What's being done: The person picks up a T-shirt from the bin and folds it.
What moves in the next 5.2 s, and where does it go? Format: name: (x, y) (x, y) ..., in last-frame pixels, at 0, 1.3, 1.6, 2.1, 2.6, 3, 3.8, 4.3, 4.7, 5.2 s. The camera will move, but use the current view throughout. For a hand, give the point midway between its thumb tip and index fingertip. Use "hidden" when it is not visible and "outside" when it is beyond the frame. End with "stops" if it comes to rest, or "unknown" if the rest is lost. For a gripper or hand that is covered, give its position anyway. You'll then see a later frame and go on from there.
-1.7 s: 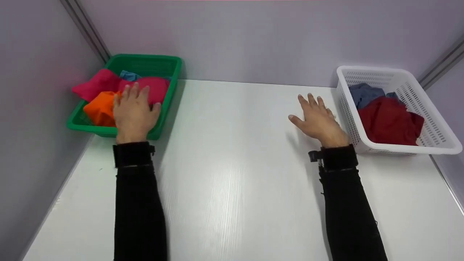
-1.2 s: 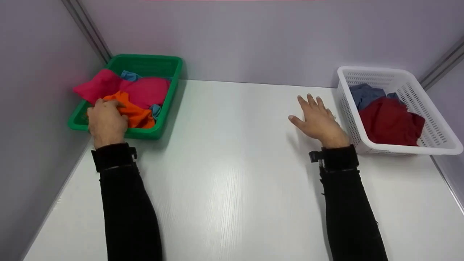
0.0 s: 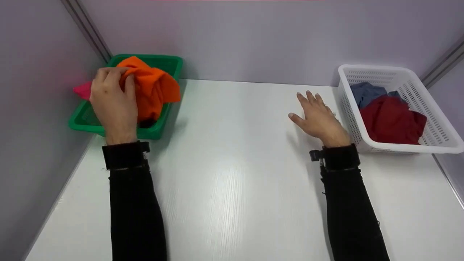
orange T-shirt: (146, 87) (244, 133) (255, 130) (265, 131) (267, 120) (270, 113) (272, 130) (269, 129) (268, 137) (278, 146)
left hand: (129, 71) (239, 107) (249, 117) (261, 118) (219, 106) (189, 92) (211, 105) (242, 142) (248, 157) (257, 180)
right hand: (293, 104) (283, 111) (294, 107) (276, 109) (312, 84) (338, 73) (316, 97) (275, 130) (287, 121) (295, 83)

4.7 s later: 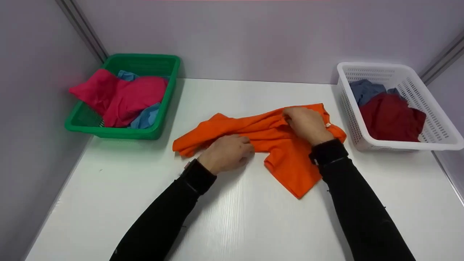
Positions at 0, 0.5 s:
orange T-shirt: (268, 136) (278, 145)
left hand: (248, 156) (257, 179)
right hand: (286, 120) (294, 81)

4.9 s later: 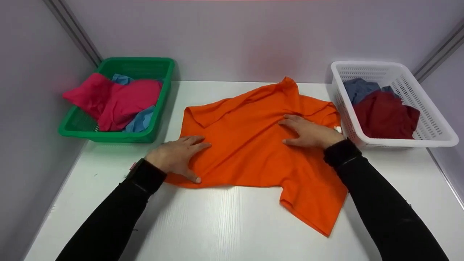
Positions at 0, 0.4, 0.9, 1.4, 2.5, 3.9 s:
orange T-shirt: (265, 147) (264, 147) (264, 148) (262, 161) (259, 179) (256, 171)
left hand: (205, 162) (201, 146) (230, 148) (224, 163) (208, 142) (192, 98)
right hand: (280, 132) (276, 140) (278, 141) (276, 156) (280, 136) (317, 71)

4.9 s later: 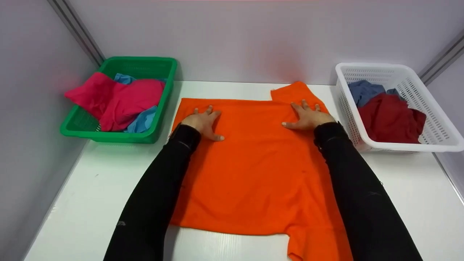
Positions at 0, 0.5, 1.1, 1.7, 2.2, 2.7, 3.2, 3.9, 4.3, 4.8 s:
orange T-shirt: (260, 165) (260, 156) (261, 152) (262, 153) (262, 153) (262, 153) (262, 153) (261, 145) (259, 138) (259, 143)
left hand: (220, 124) (221, 118) (220, 115) (224, 123) (212, 159) (190, 191) (187, 202) (183, 184) (173, 180) (173, 175)
right hand: (288, 113) (287, 106) (287, 105) (291, 111) (298, 151) (290, 209) (289, 230) (323, 188) (338, 168) (329, 167)

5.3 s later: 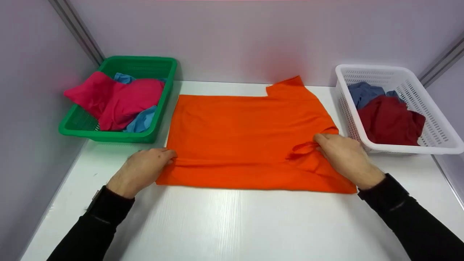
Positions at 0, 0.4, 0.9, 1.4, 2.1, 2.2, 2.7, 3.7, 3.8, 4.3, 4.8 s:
orange T-shirt: (258, 142) (258, 142) (258, 142) (258, 142) (258, 143) (259, 143) (260, 160) (263, 174) stops
left hand: (169, 162) (173, 160) (199, 165) (187, 152) (221, 155) (220, 156) (221, 174) (222, 176) (221, 169) (205, 130) (200, 128)
right hand: (318, 146) (305, 151) (285, 160) (287, 156) (281, 151) (282, 152) (286, 171) (292, 159) (291, 148) (292, 112) (301, 104)

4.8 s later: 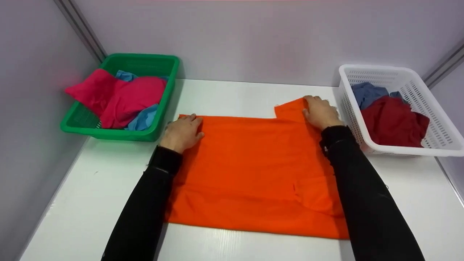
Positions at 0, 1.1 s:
left hand: (201, 127) (202, 117)
right hand: (303, 104) (313, 85)

